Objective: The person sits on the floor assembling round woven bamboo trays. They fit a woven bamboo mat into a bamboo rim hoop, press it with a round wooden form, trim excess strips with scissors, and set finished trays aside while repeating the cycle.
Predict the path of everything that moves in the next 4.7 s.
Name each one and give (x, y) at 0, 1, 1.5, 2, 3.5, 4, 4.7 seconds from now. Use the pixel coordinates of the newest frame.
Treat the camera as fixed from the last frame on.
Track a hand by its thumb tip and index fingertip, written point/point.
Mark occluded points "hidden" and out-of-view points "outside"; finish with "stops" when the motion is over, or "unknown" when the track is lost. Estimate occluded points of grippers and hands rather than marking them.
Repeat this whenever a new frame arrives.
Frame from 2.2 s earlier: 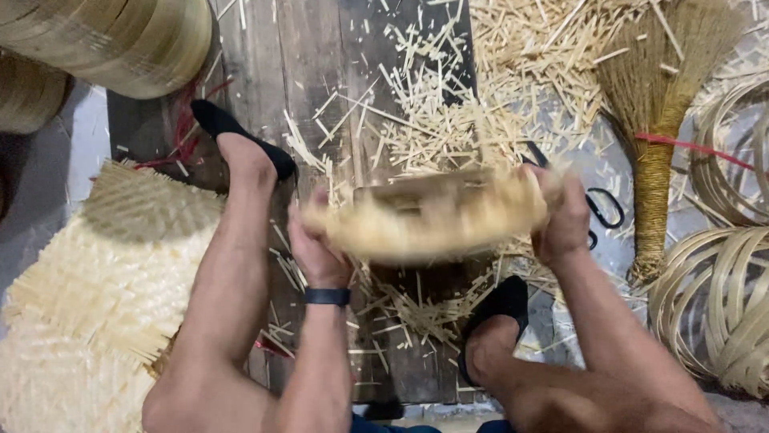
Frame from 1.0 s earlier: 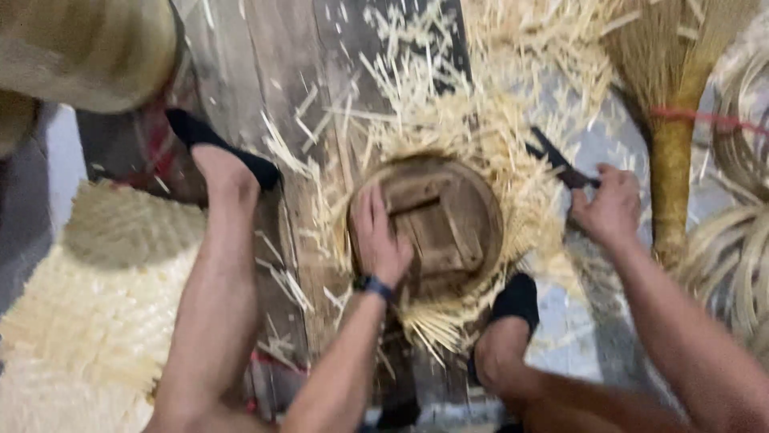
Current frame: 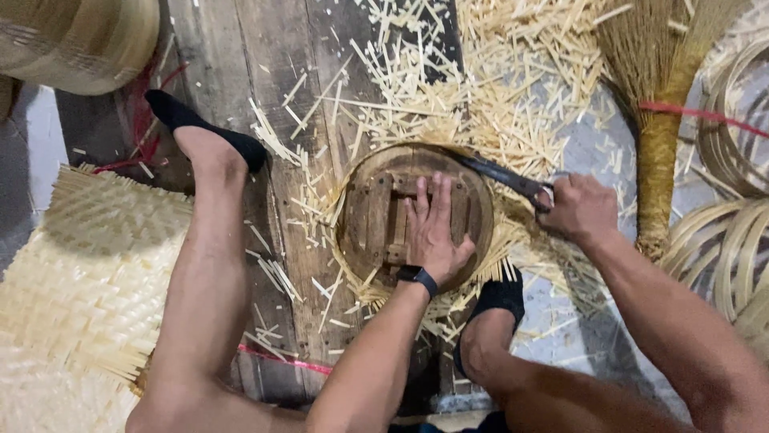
black scissors: (523, 186) (492, 168) (489, 167) (473, 162) (468, 161) (485, 168) (511, 168)
left hand: (464, 240)/(443, 177) (470, 223)/(407, 193) (462, 260)/(428, 206) (448, 283)/(438, 223) (440, 262)/(436, 194) (415, 277)/(447, 222) (450, 264)/(429, 212)
right hand: (543, 202)/(558, 198) (494, 196)/(535, 182) (496, 192)/(534, 179) (502, 173)/(529, 163) (514, 176)/(528, 162) (521, 186)/(532, 176) (528, 183)/(562, 180)

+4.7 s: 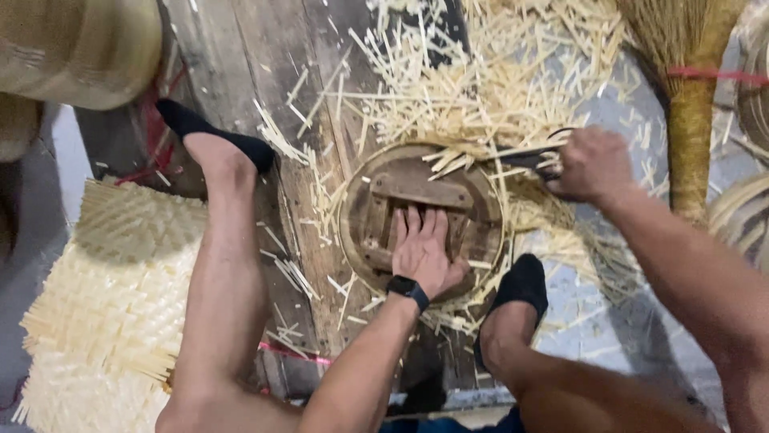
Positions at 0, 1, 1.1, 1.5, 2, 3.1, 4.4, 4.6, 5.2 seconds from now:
round wooden form: (422, 224) (421, 236) (421, 236) (421, 236) (421, 236) (428, 203) (545, 264) (578, 260) (536, 227)
black scissors: (523, 158) (584, 123) (597, 129) (594, 143) stops
round woven bamboo tray: (422, 226) (417, 237) (417, 237) (424, 243) (417, 235) (429, 202) (370, 213) (395, 233) hidden
left hand: (461, 260)/(437, 209) (434, 256)/(426, 238) (418, 178)/(415, 182) (450, 168)/(435, 169) (364, 168)/(359, 181) (409, 273)/(395, 267) (309, 265)/(310, 255) (372, 294)/(376, 292) (316, 165)/(299, 139)
right hand: (543, 172)/(580, 166) (592, 165)/(617, 165) (595, 171)/(645, 149) (489, 220)/(493, 223) (489, 242)/(499, 238) (504, 231)/(509, 234) (622, 241)/(565, 208) (605, 223)/(554, 200) (565, 187)/(523, 182)

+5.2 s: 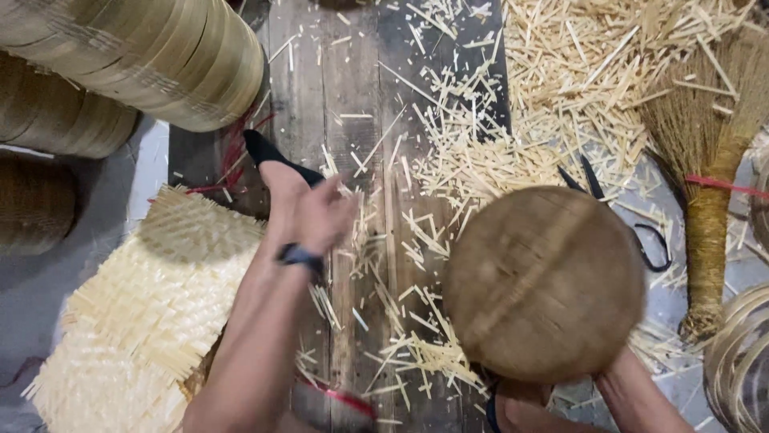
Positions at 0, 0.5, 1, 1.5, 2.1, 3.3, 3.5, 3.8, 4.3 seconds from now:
round wooden form: (544, 283) (494, 282) (436, 258) (436, 258) (436, 258) (436, 258) (436, 258) (436, 258) hidden
square woven bamboo mat: (174, 277) (171, 279) (174, 280) (235, 252) (444, 263) (446, 265) (445, 260) (488, 267) (445, 259)
red plastic string: (210, 188) (210, 188) (210, 188) (158, 243) (168, 241) stops
left hand: (357, 198)/(344, 176) (237, 309)/(213, 289) (290, 294)/(282, 277) (282, 237)/(271, 235) (425, 317)/(436, 307) (377, 272)/(357, 259) (374, 272)/(359, 263) (456, 338)/(459, 334) (371, 265)/(360, 252)
right hand: (571, 253)/(533, 244) (593, 284)/(550, 274) (537, 283)/(523, 312) (551, 281)/(535, 297) (515, 276)/(520, 265) (510, 267)/(539, 244) (445, 302)/(439, 266) (449, 306)/(445, 276) (441, 303)/(438, 266)

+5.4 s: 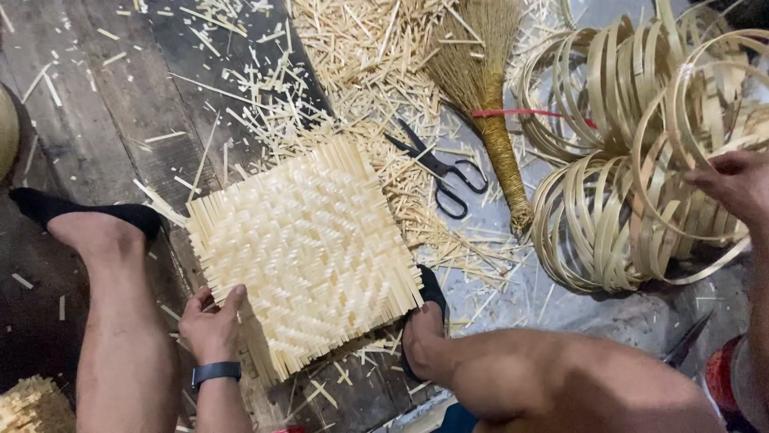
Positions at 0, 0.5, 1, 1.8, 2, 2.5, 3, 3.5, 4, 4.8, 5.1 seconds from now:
square woven bamboo mat: (306, 255) (291, 265) (291, 265) (291, 265) (291, 265) (291, 265) (291, 265) (291, 265) (291, 265) (291, 221) (291, 227)
bamboo rim hoop: (727, 120) outside (371, 347) (374, 358) (263, 253) (300, 286) (303, 250) (303, 239) (311, 244) (310, 221) (311, 236)
left hand: (239, 290)/(207, 291) (201, 278)/(119, 272) (253, 293)/(292, 301) (225, 324)/(274, 350) (163, 341)/(190, 327) (161, 293)/(173, 317) (226, 292)/(212, 284) (227, 285)/(216, 279) (232, 282)/(223, 277) (256, 161)/(258, 155) (258, 173)/(262, 170)
right hand: (424, 292)/(420, 297) (626, 170)/(598, 178) (350, 255)/(335, 214) (304, 316)/(316, 278) (356, 167)/(350, 193) (358, 180)/(367, 209) (371, 212)/(366, 190) (373, 206)/(375, 196) (378, 208)/(383, 199) (305, 325)/(283, 276) (299, 271)/(293, 241)

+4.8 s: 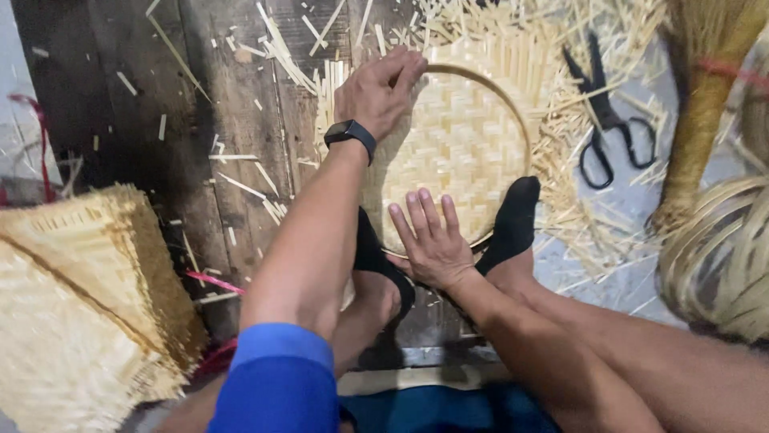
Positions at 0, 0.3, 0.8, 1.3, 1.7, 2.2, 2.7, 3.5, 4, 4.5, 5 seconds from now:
square woven bamboo mat: (442, 156) (435, 160) (432, 182) (426, 177) (430, 177) (445, 176) (430, 192) (435, 184) (427, 203) (458, 188) (455, 179)
bamboo rim hoop: (442, 160) (432, 175) (425, 196) (420, 189) (423, 189) (435, 191) (426, 200) (423, 173) (409, 200) (428, 184) (434, 180)
left hand: (416, 71)/(415, 64) (410, 85)/(408, 82) (409, 97)/(398, 109) (404, 94)/(387, 116) (406, 86)/(388, 114) (357, 85)/(351, 81) (336, 138)/(348, 171) (340, 150)/(314, 144) (316, 172)/(333, 182) (298, 162)/(325, 159) (416, 185)/(367, 164)
right hand: (390, 258)/(394, 205) (411, 207)/(415, 174) (457, 85)/(459, 89) (481, 101)/(479, 136) (492, 111)/(488, 137) (375, 73)/(393, 87) (352, 102)/(400, 122) (658, 165)/(671, 161) (511, 163)/(483, 177) (553, 152)/(508, 162) (449, 162)/(443, 111)

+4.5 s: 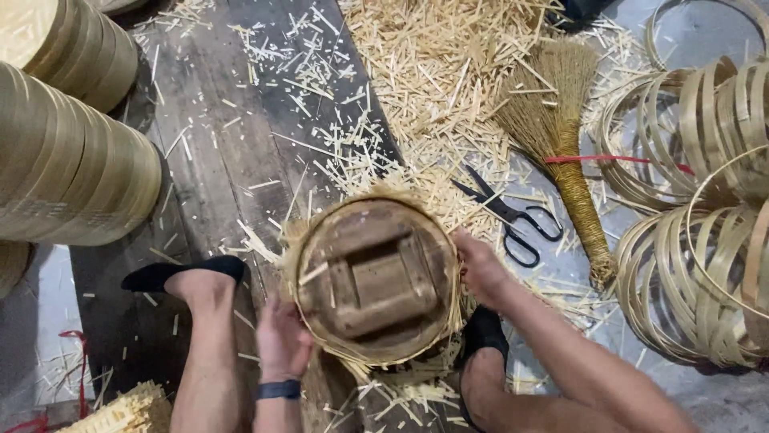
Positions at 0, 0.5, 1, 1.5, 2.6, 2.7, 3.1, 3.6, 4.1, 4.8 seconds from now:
black scissors: (505, 212) (505, 212) (505, 212) (511, 231) (438, 237) (440, 238) (431, 222) (443, 228) (437, 223) (420, 223)
square woven bamboo mat: (376, 280) (388, 278) (388, 290) (388, 284) (370, 275) (371, 279) (376, 277) (379, 289) (371, 282) (377, 286)
left hand: (264, 295)/(291, 284) (379, 282)/(333, 277) (368, 298)/(352, 257) (414, 254)/(353, 249) (411, 268)/(358, 235) (412, 271)/(360, 236) (417, 282)/(371, 238) (409, 315)/(394, 251) (405, 308)/(385, 259) (416, 303)/(378, 264)
right hand: (465, 225)/(441, 242) (390, 257)/(370, 221) (403, 271)/(394, 239) (524, 255)/(532, 235) (454, 264)/(477, 245) (462, 258)/(483, 245) (457, 234)/(470, 221) (476, 235)/(482, 222) (467, 229)/(478, 224) (446, 235)/(459, 217)

